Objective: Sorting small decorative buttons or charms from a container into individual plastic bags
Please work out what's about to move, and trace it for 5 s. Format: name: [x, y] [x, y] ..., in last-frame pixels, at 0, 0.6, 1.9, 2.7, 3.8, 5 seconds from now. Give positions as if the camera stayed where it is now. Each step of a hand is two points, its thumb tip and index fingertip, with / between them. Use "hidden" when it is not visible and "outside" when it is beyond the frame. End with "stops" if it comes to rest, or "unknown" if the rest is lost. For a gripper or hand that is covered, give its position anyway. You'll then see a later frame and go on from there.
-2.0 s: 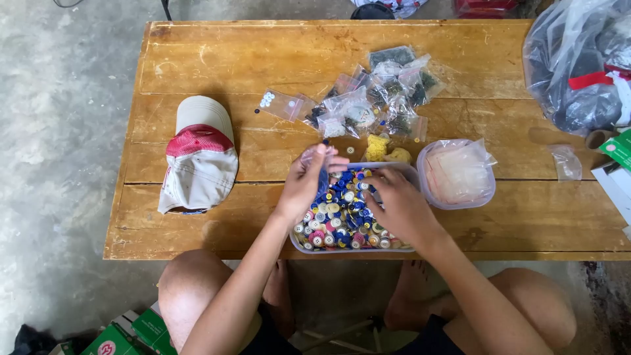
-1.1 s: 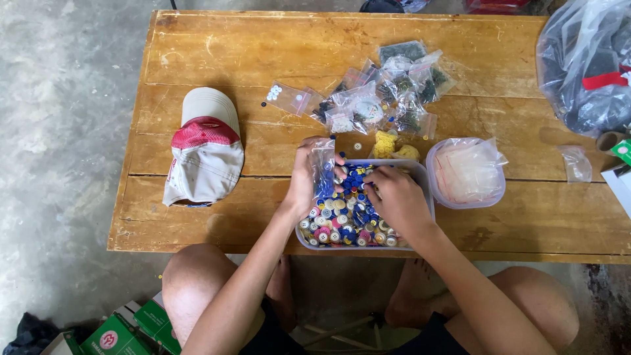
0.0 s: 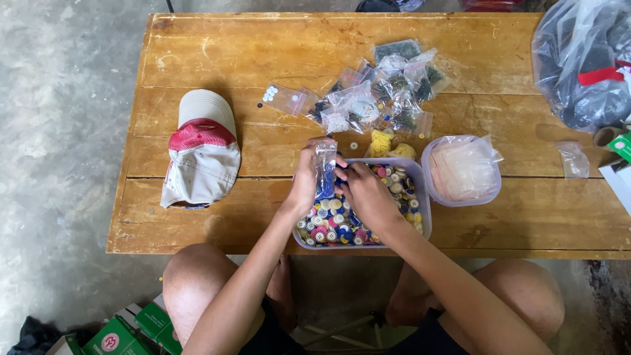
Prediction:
small clear zip bag of blue buttons: [325, 172] [327, 165] [343, 176] [320, 164] [316, 153] [331, 169]
left hand: [316, 143]/[334, 143] [338, 150]/[348, 157] [367, 191]/[357, 150] [322, 149]/[325, 148] [326, 141]/[314, 133] [359, 172]/[354, 150]
right hand: [344, 187]/[346, 179] [365, 161]/[360, 150] [366, 171]/[359, 158] [355, 191]/[347, 179] [343, 184]/[341, 175] [364, 175]/[364, 164]

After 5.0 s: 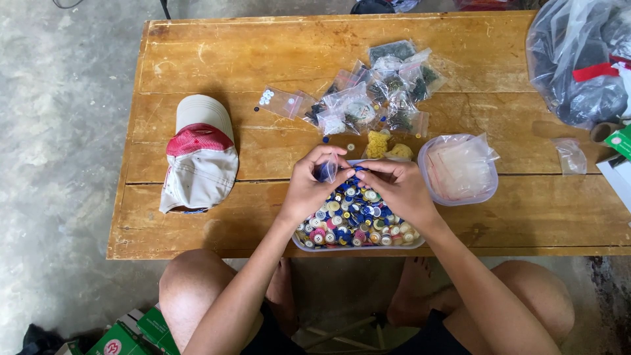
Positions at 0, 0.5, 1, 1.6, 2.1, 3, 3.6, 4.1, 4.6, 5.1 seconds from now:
small clear zip bag of blue buttons: [326, 171] [336, 179] [340, 184] [343, 186] [344, 189] [345, 190] [344, 188] [309, 159] [313, 174] [319, 165]
left hand: [354, 174]/[348, 152] [354, 188]/[350, 168] [345, 190]/[350, 172] [347, 193]/[353, 175] [355, 194]/[358, 178] [362, 200]/[360, 182] [368, 199]/[363, 177] [321, 146]/[328, 145] [316, 147]/[309, 148] [320, 152]/[318, 147]
right hand: [359, 176]/[359, 165] [363, 171]/[357, 160] [359, 183]/[346, 175] [359, 186]/[355, 174] [358, 189]/[358, 187] [361, 195]/[353, 186] [368, 181]/[355, 174] [374, 182]/[365, 170] [355, 193]/[352, 191] [364, 207]/[357, 203]

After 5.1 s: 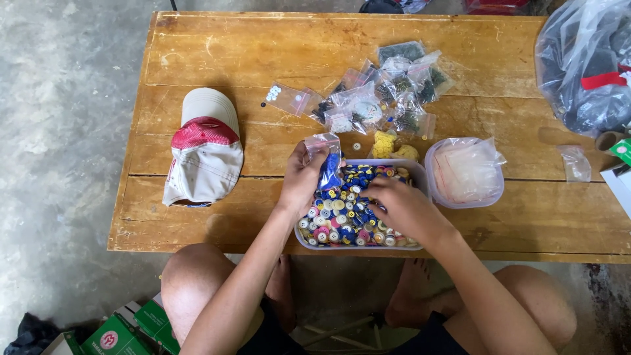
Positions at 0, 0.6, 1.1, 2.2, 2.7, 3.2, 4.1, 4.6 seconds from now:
small clear zip bag of blue buttons: [327, 163] [343, 169] [339, 164] [352, 175] [330, 159] [328, 152] [337, 153] [338, 153]
left hand: [329, 149]/[327, 144] [357, 184]/[346, 155] [357, 175]/[351, 156] [366, 186]/[361, 164] [338, 146]/[322, 125] [335, 146]/[330, 135] [345, 149]/[338, 134] [348, 148]/[342, 133]
right hand: [370, 207]/[363, 202] [363, 187]/[359, 182] [368, 177]/[365, 170] [371, 167]/[362, 156] [363, 222]/[360, 215] [366, 220]/[369, 214] [366, 227]/[367, 223] [361, 223]/[359, 219]

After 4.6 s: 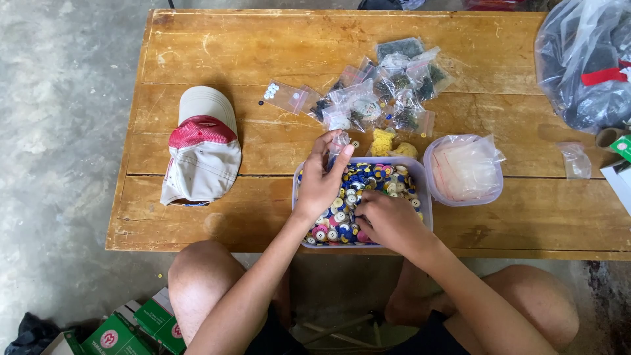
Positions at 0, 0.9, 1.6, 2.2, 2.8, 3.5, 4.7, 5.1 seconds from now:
small clear zip bag of blue buttons: [336, 151] [338, 150] [352, 161] [357, 164] [339, 152] [349, 168] stops
left hand: [346, 146]/[340, 131] [347, 144]/[341, 129] [371, 165]/[358, 140] [374, 167]/[363, 145] [329, 139]/[343, 143] [371, 177]/[367, 161] [365, 171]/[365, 154] [368, 171]/[364, 155]
right hand: [360, 221]/[358, 217] [357, 223]/[358, 217] [384, 165]/[381, 159] [392, 156]/[380, 145] [362, 218]/[361, 202] [369, 185]/[369, 175] [369, 174]/[367, 163] [382, 166]/[382, 156]

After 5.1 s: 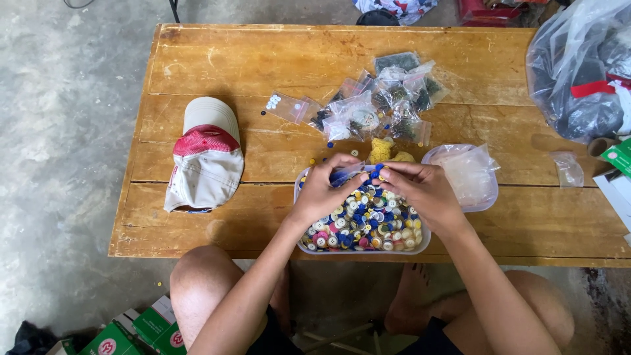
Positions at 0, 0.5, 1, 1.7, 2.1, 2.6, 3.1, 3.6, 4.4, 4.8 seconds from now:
left hand: [367, 178]/[362, 162] [372, 186]/[372, 163] [370, 193]/[370, 167] [374, 192]/[369, 167] [374, 192]/[369, 168] [379, 192]/[372, 168] [378, 193]/[372, 167] [380, 192]/[373, 168] [381, 190]/[374, 167] [364, 165]/[361, 152]
right hand: [380, 173]/[380, 164] [381, 171]/[379, 160] [376, 184]/[371, 172] [388, 179]/[375, 165] [384, 178]/[372, 163] [382, 175]/[369, 159] [375, 180]/[360, 162] [378, 183]/[366, 170] [380, 183]/[366, 163] [385, 175]/[371, 154]

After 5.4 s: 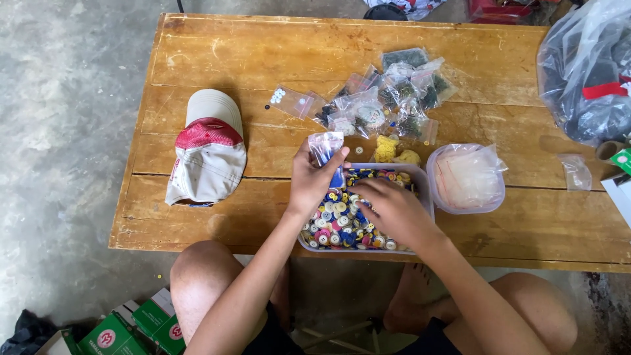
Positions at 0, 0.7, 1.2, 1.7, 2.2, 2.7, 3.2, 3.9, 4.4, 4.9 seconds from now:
small clear zip bag of blue buttons: [329, 160] [338, 163] [341, 164] [351, 180] [353, 183] [343, 176] [343, 169] [348, 176] [351, 185] [337, 165]
pinch of blue buttons: hidden hidden hidden hidden hidden [360, 185] [372, 175] [382, 165] hidden hidden
left hand: [345, 150]/[335, 146] [352, 145]/[343, 145] [358, 159]/[355, 177] [350, 188]/[352, 164] [346, 195]/[352, 164] [355, 185]/[353, 157] [363, 180]/[364, 160] [368, 182]/[364, 170] [371, 197]/[365, 182] [354, 159]/[358, 163]
right hand: [360, 202]/[352, 192] [385, 188]/[381, 181] [366, 196]/[362, 189] [367, 191]/[367, 187] [362, 193]/[363, 188] [361, 186]/[361, 181] [374, 176]/[369, 169] [384, 171]/[384, 162] [372, 189]/[359, 183] [382, 172]/[382, 167]

